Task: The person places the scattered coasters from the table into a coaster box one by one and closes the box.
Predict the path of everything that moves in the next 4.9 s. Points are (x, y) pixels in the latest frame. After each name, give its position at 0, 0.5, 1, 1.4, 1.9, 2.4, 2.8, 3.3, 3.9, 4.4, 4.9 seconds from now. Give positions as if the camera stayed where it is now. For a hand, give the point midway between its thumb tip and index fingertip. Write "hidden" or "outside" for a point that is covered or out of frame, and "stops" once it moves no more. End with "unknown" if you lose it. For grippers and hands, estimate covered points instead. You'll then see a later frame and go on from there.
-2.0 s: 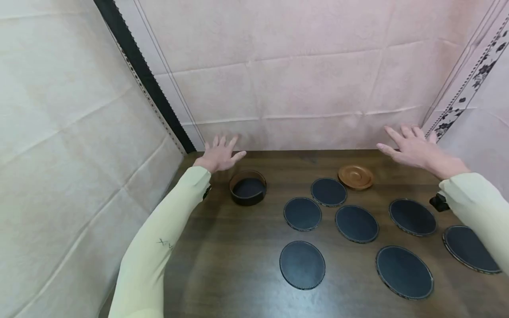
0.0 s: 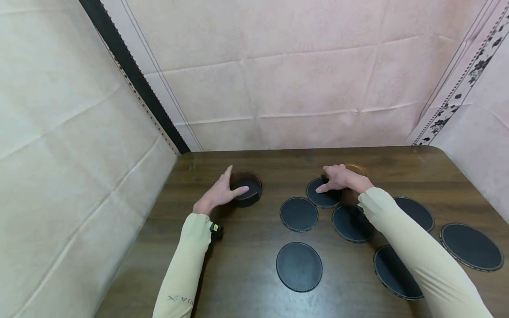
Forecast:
round black coaster: (324, 193) (325, 192) (322, 188) (313, 180) (298, 169) (274, 168) (265, 167) (258, 173) (251, 179) (244, 186) (245, 191)
left hand: (237, 176) (236, 182) (235, 184) stops
right hand: (318, 181) (321, 180) (319, 173) (314, 166) (305, 160) (283, 161) (272, 160) (265, 165) (258, 170) (251, 178) (264, 182)

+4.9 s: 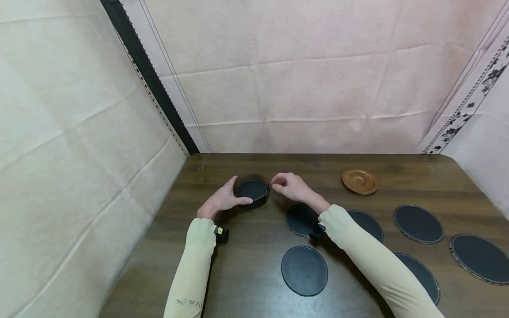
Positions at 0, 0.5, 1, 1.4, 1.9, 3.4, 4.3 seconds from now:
round black coaster: (303, 220) (303, 220) (303, 220) (304, 220) (302, 216) (265, 176) (250, 187)
right hand: (270, 185) (285, 200) (295, 208) (298, 211) (299, 199) (275, 170) (258, 180)

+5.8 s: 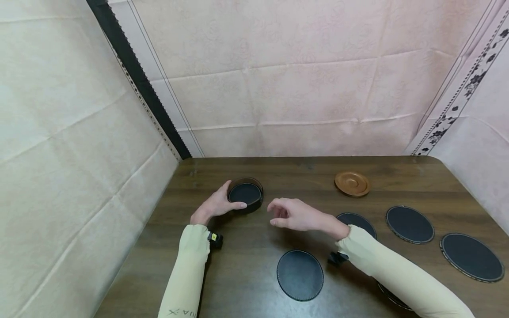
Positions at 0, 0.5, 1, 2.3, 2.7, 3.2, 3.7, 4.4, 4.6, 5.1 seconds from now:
round black coaster: (300, 275) (300, 275) (300, 275) (297, 261) (285, 248) (267, 215) (259, 196) (251, 182) (251, 182) (247, 186)
right hand: (267, 218) (276, 234) (283, 251) (287, 243) (282, 230) (275, 204) (269, 190) (260, 177) (259, 177) (255, 182)

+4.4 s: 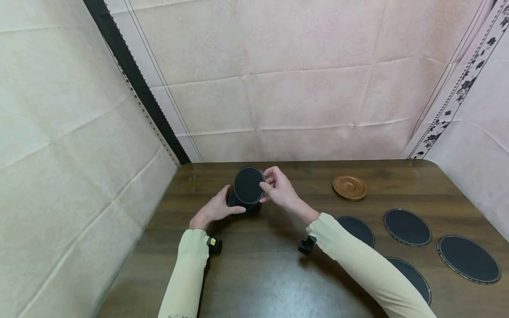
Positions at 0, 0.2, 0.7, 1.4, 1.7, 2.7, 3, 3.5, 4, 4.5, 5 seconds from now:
round black coaster: (250, 185) (250, 186) (246, 189) (243, 196) stops
round black coaster: (355, 232) (355, 232) (355, 232) (355, 232) (355, 232) (355, 232) (355, 232) (355, 232) (349, 232) (346, 228) (328, 219)
right hand: (258, 180) (258, 180) (253, 185) (256, 190) (265, 192) (304, 205) (320, 212) (342, 220) (351, 227) (350, 215) (336, 208)

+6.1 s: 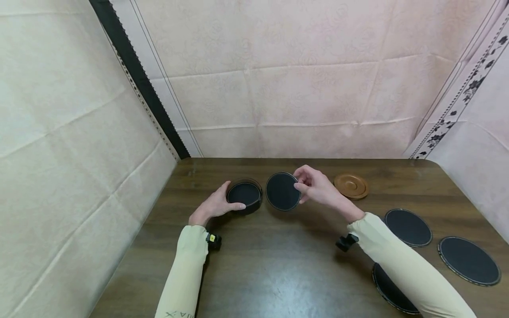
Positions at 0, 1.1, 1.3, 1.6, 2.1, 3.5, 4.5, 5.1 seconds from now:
round black coaster: (283, 191) (252, 184) (250, 184) (248, 187) (243, 192) stops
right hand: (292, 182) (261, 178) (259, 179) (256, 182) (254, 189) (310, 215) (369, 251) (385, 264)

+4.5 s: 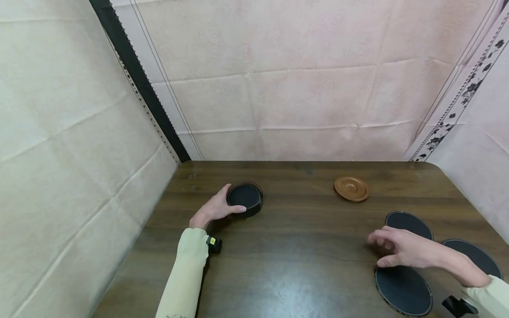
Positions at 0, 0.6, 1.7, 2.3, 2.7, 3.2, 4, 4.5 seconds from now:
round black coaster: (403, 289) (403, 288) (405, 277) (354, 245) (323, 227) (293, 212) (264, 192) (255, 185)
right hand: (370, 253) (387, 266) (387, 253) (347, 228) (322, 214) (297, 200) (273, 183) (264, 176)

